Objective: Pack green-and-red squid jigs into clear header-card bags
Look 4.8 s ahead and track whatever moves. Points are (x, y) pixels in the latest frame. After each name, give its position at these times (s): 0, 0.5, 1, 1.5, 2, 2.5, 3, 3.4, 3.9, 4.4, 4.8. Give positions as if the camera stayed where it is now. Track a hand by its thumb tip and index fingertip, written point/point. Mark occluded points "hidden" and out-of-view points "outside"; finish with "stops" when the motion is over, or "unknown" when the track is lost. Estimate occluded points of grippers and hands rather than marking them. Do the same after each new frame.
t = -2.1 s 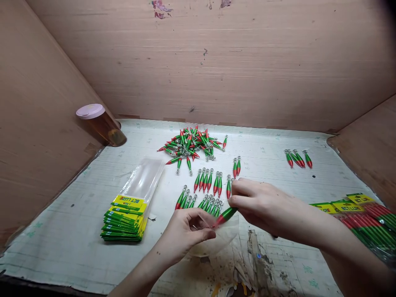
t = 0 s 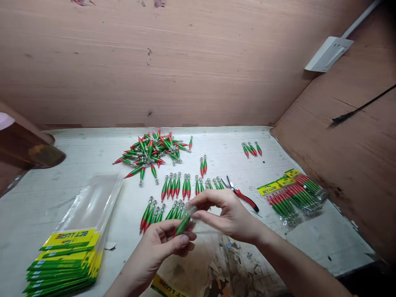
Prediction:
clear bag with yellow header card: (189, 256) (183, 270) (189, 273) (187, 270) (179, 278) (183, 240) (186, 237) (187, 255) (186, 263) (185, 264) (186, 268)
green-and-red squid jig: (184, 224) (182, 233) (184, 236) (185, 232) (167, 263) (171, 250) (176, 246) (172, 259) (169, 261) (170, 265) (170, 268)
green-and-red squid jig: (205, 164) (205, 164) (205, 164) (205, 164) (205, 164) (206, 165) (204, 166) (184, 222) (182, 247) (180, 255) (183, 265)
left hand: (193, 237)/(194, 228) (192, 241)/(196, 230) (192, 246)/(196, 233) (190, 242)/(194, 234) (189, 240)/(192, 239) (180, 223)/(179, 203) (178, 221)/(183, 218) (174, 222)/(175, 221) (179, 223)/(179, 222) (179, 223)/(179, 222) (182, 226)/(184, 224)
right hand: (195, 216)/(189, 209) (190, 223)/(190, 223) (189, 232)/(188, 230) (197, 226)/(192, 225) (185, 233)/(190, 236) (204, 156)/(206, 154) (202, 152)/(202, 152) (177, 197)/(180, 195) (181, 228)/(185, 223) (181, 235)/(185, 232) (187, 243)/(190, 251)

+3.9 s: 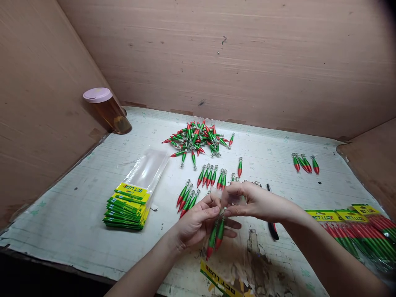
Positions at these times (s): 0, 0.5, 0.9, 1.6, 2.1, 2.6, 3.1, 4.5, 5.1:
clear bag with yellow header card: (226, 247) (227, 248) (226, 252) (229, 258) (231, 265) (232, 269) (232, 269) (225, 213) (218, 200)
green-and-red squid jig: (212, 238) (213, 242) (212, 245) (213, 259) (215, 267) (213, 281) (212, 280) (213, 204) (207, 197)
green-and-red squid jig: (220, 232) (221, 238) (220, 248) (222, 263) (223, 274) (222, 283) (221, 284) (218, 205) (212, 198)
left hand: (221, 209)/(220, 209) (221, 209)/(220, 209) (225, 214)/(224, 212) (230, 249)/(232, 205) (231, 275)/(235, 201) (230, 291)/(236, 209) (225, 295)/(233, 208) (228, 210)/(225, 200) (220, 196)/(220, 193)
right hand: (224, 215)/(227, 212) (228, 221)/(228, 219) (229, 231)/(231, 239) (229, 233)/(225, 235) (234, 248)/(231, 246) (239, 254)/(236, 254) (235, 261)/(231, 259) (239, 153)/(236, 166) (240, 148)/(240, 147)

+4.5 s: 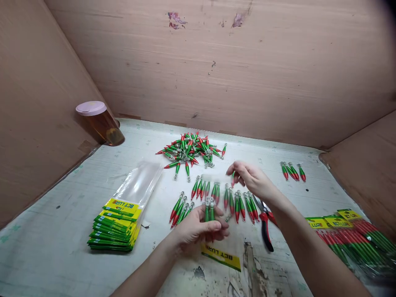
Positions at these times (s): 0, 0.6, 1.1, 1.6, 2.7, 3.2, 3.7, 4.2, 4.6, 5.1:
clear bag with yellow header card: (220, 227) (213, 213) (217, 219) (216, 226) (224, 229) (218, 233) (216, 219) (215, 223) (217, 225) (218, 225)
green-and-red squid jig: (207, 218) (201, 210) (206, 214) (206, 216) (208, 218) (206, 215) (204, 216) (206, 218) stops
green-and-red squid jig: (212, 218) (206, 210) (211, 214) (212, 216) (214, 220) (211, 217) (209, 216) (211, 219) stops
green-and-red squid jig: (234, 177) (232, 175) (219, 190) (217, 213) (224, 227) (216, 224) (215, 218) (217, 221) stops
green-and-red squid jig: (226, 196) (226, 196) (226, 196) (226, 196) (226, 196) (226, 196) (225, 196) (227, 175) (228, 202) (225, 215)
left hand: (222, 224)/(220, 213) (214, 209)/(214, 206) (219, 218)/(219, 212) (220, 222)/(221, 214) (222, 225)/(220, 215) (216, 226)/(219, 209) (223, 232)/(211, 192) (224, 238)/(221, 209) (224, 240)/(221, 209) (225, 242)/(222, 209)
right hand: (231, 164)/(229, 177) (232, 158)/(232, 158) (221, 174)/(221, 172) (220, 204)/(220, 200) (229, 209)/(225, 203) (224, 186)/(226, 186) (220, 181)/(220, 180) (234, 164)/(235, 166) (232, 187)/(230, 182) (227, 201)/(229, 197)

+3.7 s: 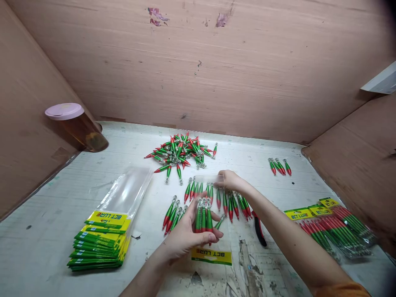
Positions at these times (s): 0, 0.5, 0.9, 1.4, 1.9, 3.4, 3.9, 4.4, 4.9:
clear bag with yellow header card: (210, 223) (210, 226) (212, 228) (213, 230) (212, 234) (214, 239) (217, 242) (216, 241) (216, 236)
green-and-red squid jig: (199, 220) (200, 222) (200, 223) (201, 224) (202, 226) (206, 228) (206, 227) (206, 226) (205, 223)
green-and-red squid jig: (204, 220) (206, 223) (206, 223) (206, 225) (208, 226) (212, 228) (212, 228) (212, 227) (211, 225)
green-and-red squid jig: (209, 222) (211, 224) (211, 225) (212, 225) (214, 228) (224, 229) (225, 234) (222, 228) (226, 221)
green-and-red squid jig: (218, 196) (220, 176) (221, 204) (219, 218) (224, 221) (221, 217) (221, 223) (223, 218) (225, 210)
left hand: (219, 236)/(204, 195) (219, 241)/(215, 211) (220, 243)/(215, 211) (221, 246)/(216, 212) (222, 251)/(220, 216) (224, 253)/(224, 224) (224, 250)/(223, 225) (224, 248)/(223, 222) (222, 238)/(221, 225)
right hand: (213, 182)/(213, 181) (225, 165)/(227, 166) (225, 189)/(223, 184) (221, 203)/(222, 199) (228, 207)/(226, 200) (228, 202)/(227, 200) (229, 210)/(228, 208) (232, 201)/(229, 199) (237, 195)/(237, 195)

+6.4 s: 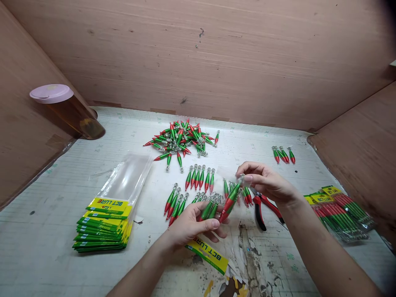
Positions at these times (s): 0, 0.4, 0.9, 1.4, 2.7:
green-and-red squid jig: (228, 210) (227, 208) (227, 207) (223, 211) (218, 208)
green-and-red squid jig: (232, 196) (226, 198) (227, 199) (231, 201) (267, 168)
right hand: (242, 178)/(239, 176) (238, 181)/(236, 180) (240, 184)/(237, 181) (246, 190)/(239, 187) (293, 160)/(289, 159)

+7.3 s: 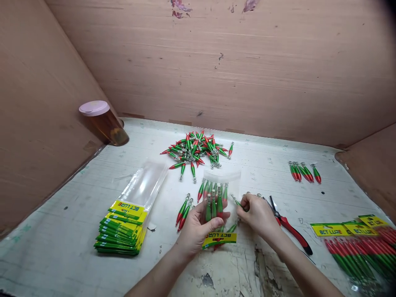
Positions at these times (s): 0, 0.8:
clear bag with yellow header card: (220, 210) (232, 251)
green-and-red squid jig: (209, 211) (221, 231)
green-and-red squid jig: (214, 210) (226, 232)
green-and-red squid jig: (220, 205) (233, 237)
green-and-red squid jig: (236, 202) (254, 183)
left hand: (225, 218)/(221, 202) (232, 254)/(240, 228)
right hand: (241, 208)/(244, 209) (251, 173)/(252, 156)

